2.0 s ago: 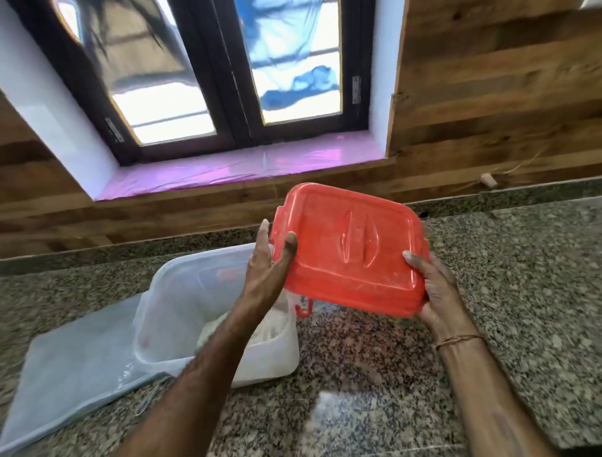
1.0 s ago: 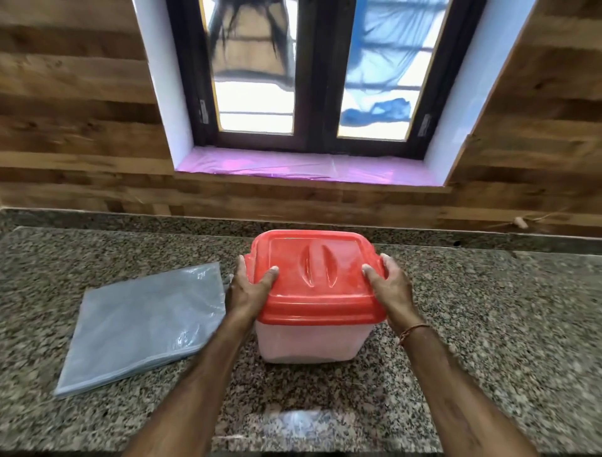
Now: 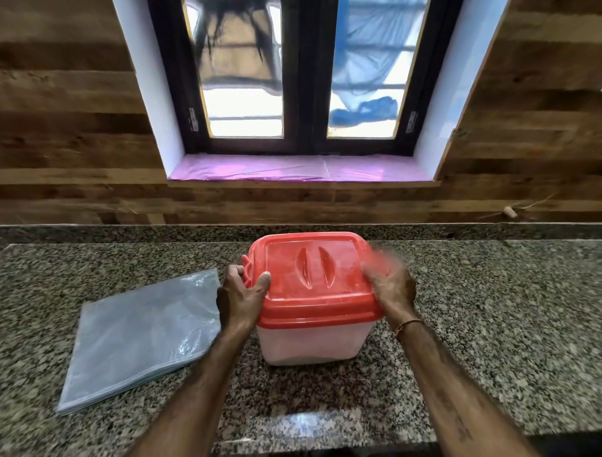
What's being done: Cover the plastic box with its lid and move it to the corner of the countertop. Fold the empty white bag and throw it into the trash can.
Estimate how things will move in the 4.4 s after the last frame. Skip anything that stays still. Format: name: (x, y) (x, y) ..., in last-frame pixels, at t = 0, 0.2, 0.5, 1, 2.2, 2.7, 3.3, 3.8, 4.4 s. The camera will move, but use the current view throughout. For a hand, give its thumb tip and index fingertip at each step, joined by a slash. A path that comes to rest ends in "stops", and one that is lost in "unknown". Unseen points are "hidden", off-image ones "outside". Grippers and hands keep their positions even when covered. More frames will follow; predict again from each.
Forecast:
red plastic lid: (315, 275) (315, 275) (316, 274) (321, 219) (318, 205) stops
translucent plastic box: (313, 335) (313, 334) (315, 333) (320, 265) (319, 249) stops
white plastic bag: (141, 335) (141, 335) (141, 335) (141, 335) (157, 326) (181, 334) (196, 352) (205, 332) (190, 289)
left hand: (269, 271)/(248, 272) (268, 270)/(250, 271) (271, 264)/(248, 268) (289, 211)/(280, 217) (170, 336)/(147, 327) (162, 349)/(139, 330) (172, 300)/(165, 304) (156, 319)/(150, 318) (127, 288)/(125, 303)
right hand: (364, 260)/(381, 260) (368, 260)/(378, 255) (357, 262)/(367, 272) (355, 207)/(357, 218) (223, 319)/(236, 320) (239, 329)/(239, 323) (243, 328)/(243, 332) (243, 319)/(242, 324) (237, 273)/(237, 283)

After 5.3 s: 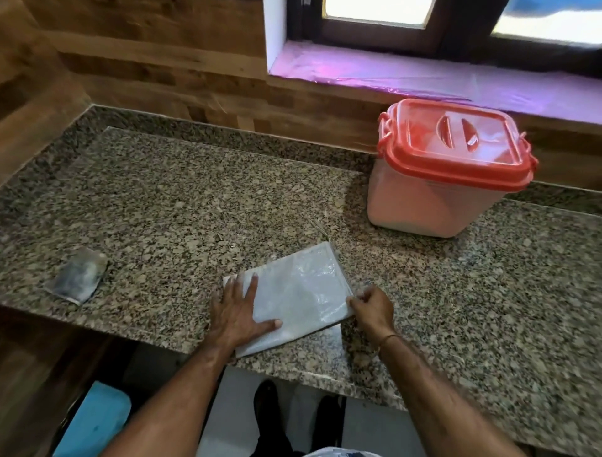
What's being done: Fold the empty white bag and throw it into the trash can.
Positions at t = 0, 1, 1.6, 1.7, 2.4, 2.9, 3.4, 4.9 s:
white plastic bag: (292, 297) (304, 288) (289, 233) (283, 256) (282, 287) (157, 333) outside (103, 427)
blue dustpan: (94, 420) (94, 420) (94, 420) (94, 420) (94, 420) (94, 420) (94, 420) (135, 401)
left hand: (281, 318)/(251, 273) (262, 262)/(259, 276) (248, 232)/(248, 241) (247, 256)/(244, 265) (263, 295)/(246, 289) (103, 372)/(102, 371) outside (70, 453)/outside
right hand: (350, 300)/(357, 304) (323, 281)/(318, 284) (311, 237)/(308, 254) (306, 260)/(305, 275) (307, 279)/(310, 287) (176, 326)/(189, 323) (57, 453)/(67, 444) (150, 420)/(159, 418)

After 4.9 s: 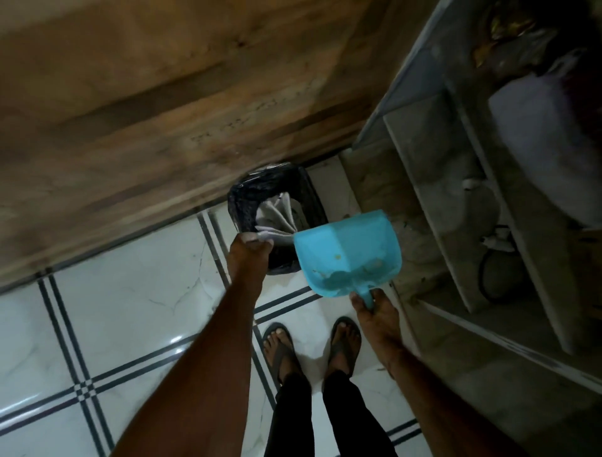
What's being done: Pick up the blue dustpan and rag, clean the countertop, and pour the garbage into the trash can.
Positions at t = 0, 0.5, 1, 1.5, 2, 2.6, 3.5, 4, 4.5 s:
white plastic bag: (277, 221) (290, 227) (290, 227) (290, 227) (290, 227) (290, 227) (290, 227) (290, 227) hidden
blue dustpan: (348, 254) (527, 420) outside outside outside outside outside outside outside
left hand: (269, 239)/(258, 236) (493, 368)/(390, 288) outside unknown
right hand: (352, 295)/(360, 303) outside outside outside outside outside outside outside outside

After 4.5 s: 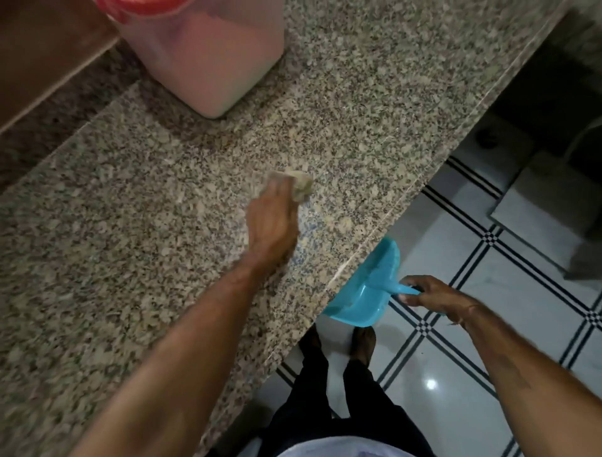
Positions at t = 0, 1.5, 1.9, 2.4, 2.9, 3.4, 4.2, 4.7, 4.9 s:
blue dustpan: (369, 287) (439, 198) (443, 198) (415, 233) (399, 266) (391, 272) (389, 278) (398, 271) (398, 271)
small gray rag: (293, 185) (417, 113) (424, 77) (379, 199) (296, 173) (265, 215) (291, 252) (191, 342) (213, 328)
left hand: (291, 193)/(291, 187) (436, 111)/(426, 105) (441, 74)/(430, 73) (392, 202)/(388, 193) (299, 176)/(296, 172) (266, 216)/(267, 213) (308, 271)/(293, 259) (223, 359)/(195, 362) (251, 344)/(228, 341)
right hand: (399, 296)/(398, 295) (483, 217)/(478, 213) (490, 223)/(483, 220) (458, 267)/(455, 266) (436, 309)/(434, 306) (432, 309)/(432, 309) (438, 288)/(432, 286) (446, 281)/(449, 281) (444, 282)/(450, 281)

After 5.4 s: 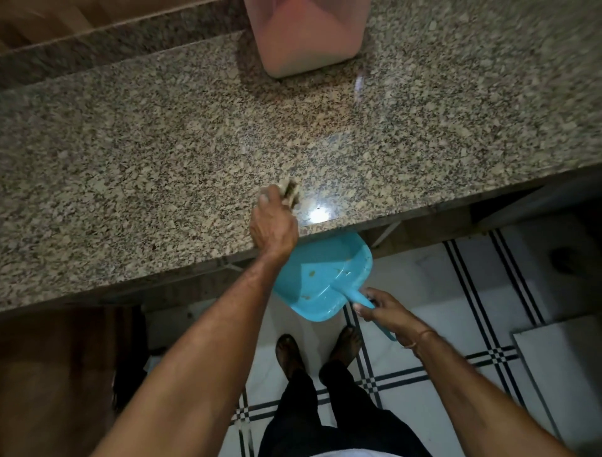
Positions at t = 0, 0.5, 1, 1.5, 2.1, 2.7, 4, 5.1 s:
blue dustpan: (324, 274) (314, 271) (312, 269) (305, 270) (304, 269) (308, 268) (163, 364) (150, 383)
small gray rag: (287, 194) (315, 212) (317, 220) (314, 210) (312, 226) (309, 218) (122, 395) (124, 425)
left hand: (280, 204)/(277, 192) (310, 218)/(312, 208) (308, 222)/(307, 223) (308, 208)/(309, 205) (313, 234)/(307, 220) (305, 230)/(301, 217) (118, 387)/(124, 393) (119, 423)/(124, 428)
right hand: (354, 306)/(351, 299) (335, 299)/(334, 294) (327, 297)/(328, 294) (322, 298)/(323, 293) (326, 298)/(327, 293) (327, 298)/(329, 294) (188, 393)/(191, 388) (155, 390)/(166, 382)

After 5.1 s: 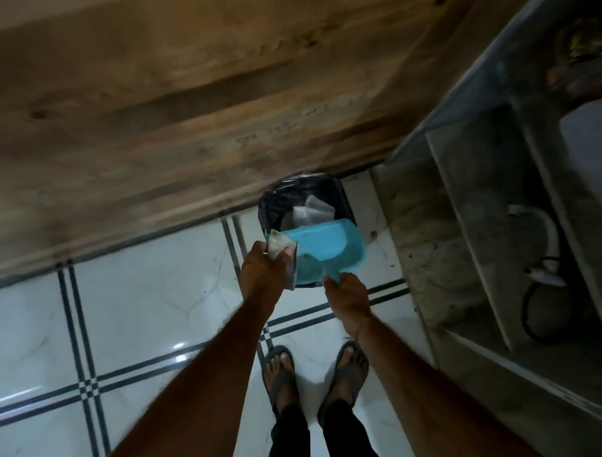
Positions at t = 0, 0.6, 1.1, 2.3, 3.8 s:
blue dustpan: (325, 251) (316, 222) (316, 226) (331, 252) (331, 252)
small gray rag: (283, 253) (284, 241) (294, 243) hidden outside
left hand: (288, 247)/(278, 251) (291, 235)/(279, 239) (300, 237)/(287, 239) unknown
right hand: (326, 275)/(332, 282) (319, 268)/(324, 265) (320, 276)/(322, 268) unknown

